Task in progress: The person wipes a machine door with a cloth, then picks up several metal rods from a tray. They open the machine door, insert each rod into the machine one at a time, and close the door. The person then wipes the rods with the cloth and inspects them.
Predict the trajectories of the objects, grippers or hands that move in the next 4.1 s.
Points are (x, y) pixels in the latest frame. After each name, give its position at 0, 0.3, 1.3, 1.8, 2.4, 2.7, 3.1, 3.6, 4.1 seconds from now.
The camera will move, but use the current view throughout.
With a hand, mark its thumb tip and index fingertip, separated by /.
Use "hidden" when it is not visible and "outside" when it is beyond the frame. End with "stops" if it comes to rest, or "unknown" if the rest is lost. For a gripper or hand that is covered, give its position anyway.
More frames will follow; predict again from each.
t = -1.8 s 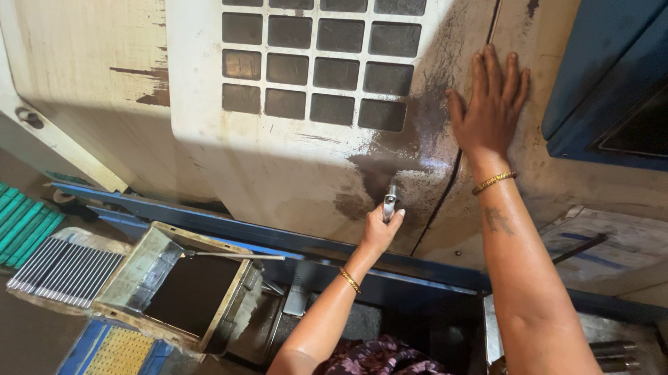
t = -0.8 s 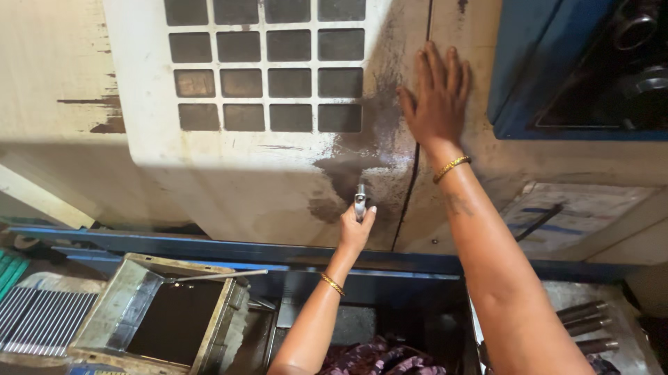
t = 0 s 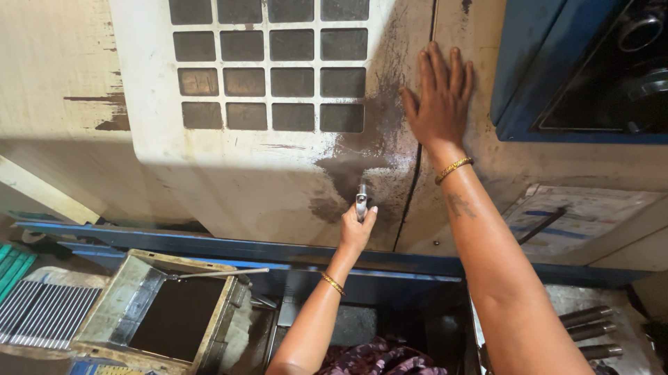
left hand: (375, 209)/(366, 219) (375, 208)/(367, 219) (375, 210)/(366, 219) (375, 210)/(368, 218) (375, 208)/(371, 215) (375, 207)/(372, 212) (370, 201)/(364, 208) (370, 200)/(363, 206) (402, 272)/(379, 242)
right hand: (403, 89)/(424, 52) (402, 89)/(423, 54) (402, 89)/(423, 53) (402, 89)/(423, 54) (409, 93)/(430, 60) (412, 170)/(415, 149) (480, 374)/(474, 356) outside outside

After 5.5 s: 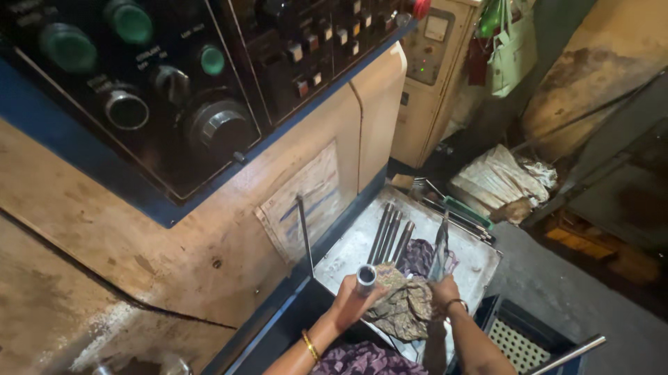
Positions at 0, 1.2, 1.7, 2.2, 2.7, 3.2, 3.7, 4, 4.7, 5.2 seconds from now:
shiny steel tube: (364, 283) (378, 233) (398, 238) (404, 234) (421, 242) (422, 223) (452, 241) (449, 245) (438, 261) (446, 267)
cleaning rod wrapped in blue-grey cloth: (439, 260) (624, 290) (538, 351) outside (513, 361) (486, 366) (484, 327) (457, 260) (441, 257) (500, 185)
left hand: (386, 291)/(381, 293) (397, 221)/(393, 228) (393, 216)/(396, 225) (395, 213)/(399, 225) (420, 222)/(416, 232) (423, 210)/(417, 214) (452, 232)/(443, 233) (450, 235)/(442, 234) (436, 271)/(430, 257) (440, 288)/(434, 266)
right hand: (433, 284)/(442, 280) (628, 290)/(641, 291) outside/(570, 372) outside outside/(512, 348) outside (493, 364)/(498, 356) (497, 332)/(479, 324) (466, 188)/(454, 193) (500, 166)/(481, 179)

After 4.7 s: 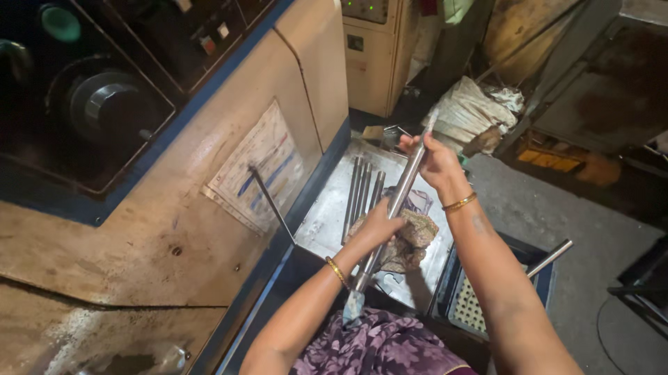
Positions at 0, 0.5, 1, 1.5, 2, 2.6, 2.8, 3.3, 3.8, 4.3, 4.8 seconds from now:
shiny steel tube: (391, 214) (397, 228) (342, 256) (317, 257) (328, 242) (349, 246) (365, 217) (385, 190) (403, 182) (363, 184) (297, 266)
cleaning rod wrapped in blue-grey cloth: (395, 208) (448, 118) (519, 157) (426, 191) stops
beige patterned rag: (402, 240) (402, 240) (402, 240) (402, 240) (380, 200) (356, 185) (403, 147) (377, 182) (382, 187) (363, 240) (380, 253)
left hand: (402, 219)/(396, 207) (406, 235)/(400, 215) (346, 271)/(338, 263) (331, 262)/(324, 251) (341, 242)/(337, 232) (358, 238)/(353, 227) (359, 244)/(355, 208) (373, 232)/(366, 197) (310, 204)/(345, 192) (348, 206)/(332, 182) (294, 259)/(296, 267)
right hand: (427, 132)/(415, 139) (457, 104)/(438, 121) (543, 143)/(526, 154) (435, 213)/(456, 205) (400, 198)/(401, 198) (364, 189)/(390, 169) (404, 145)/(411, 136) (390, 172)/(384, 162) (382, 198)/(382, 181) (359, 241)/(363, 219) (386, 257)/(384, 241)

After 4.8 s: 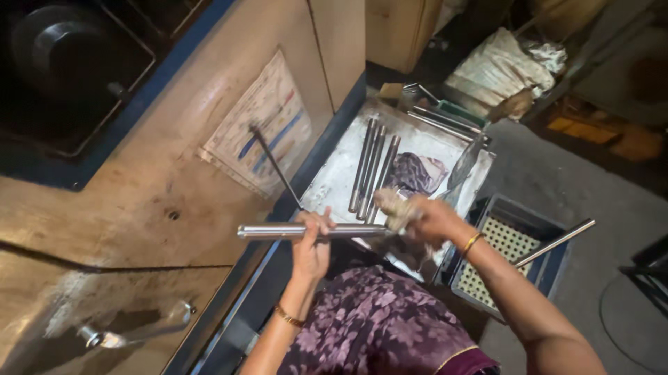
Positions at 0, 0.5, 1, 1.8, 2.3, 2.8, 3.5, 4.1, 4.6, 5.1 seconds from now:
shiny steel tube: (315, 230) (368, 210) (475, 269) (450, 237) (425, 236) (425, 238) (424, 233) (431, 274) (451, 260) (415, 247)
beige patterned rag: (403, 221) (450, 176) stops
flat C-shaped metal snap gauge: hidden hidden hidden (392, 209) (391, 212) (399, 212) (399, 211) (401, 223) (394, 241) (380, 231)
left hand: (312, 223)/(314, 231) (375, 206)/(377, 207) (403, 257)/(419, 234) (391, 188)/(396, 201) (395, 185)/(395, 206) (406, 185)/(405, 207) (402, 186)/(400, 207) (410, 201)/(404, 220) (400, 226)/(402, 233) (387, 218)/(390, 218)
right hand: (409, 224)/(407, 207) (383, 225)/(377, 214) (463, 284)/(466, 281) (439, 245)/(447, 246) (413, 248)/(428, 241) (420, 252)/(428, 250) (411, 247)/(432, 239) (424, 293)/(416, 279) (432, 270)/(435, 256) (402, 258)/(409, 244)

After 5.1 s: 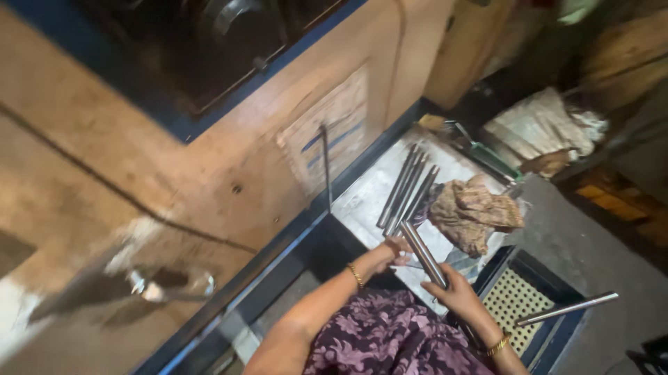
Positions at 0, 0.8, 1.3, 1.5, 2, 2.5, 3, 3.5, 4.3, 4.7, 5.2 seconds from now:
shiny steel tube: (438, 277) (266, 306) outside outside outside outside outside outside hidden hidden hidden
flat C-shaped metal snap gauge: (402, 256) hidden hidden hidden hidden hidden hidden hidden hidden hidden (402, 294)
left hand: (409, 245)/(412, 246) (209, 316)/(220, 306) outside outside outside outside outside outside outside (164, 306)/(172, 304) (169, 305)/(178, 309)
right hand: (424, 286)/(432, 273) (323, 326)/(307, 307) (259, 360)/(252, 349) outside outside outside outside outside (209, 357)/(210, 353) (272, 321)/(274, 317) (326, 297)/(326, 293)

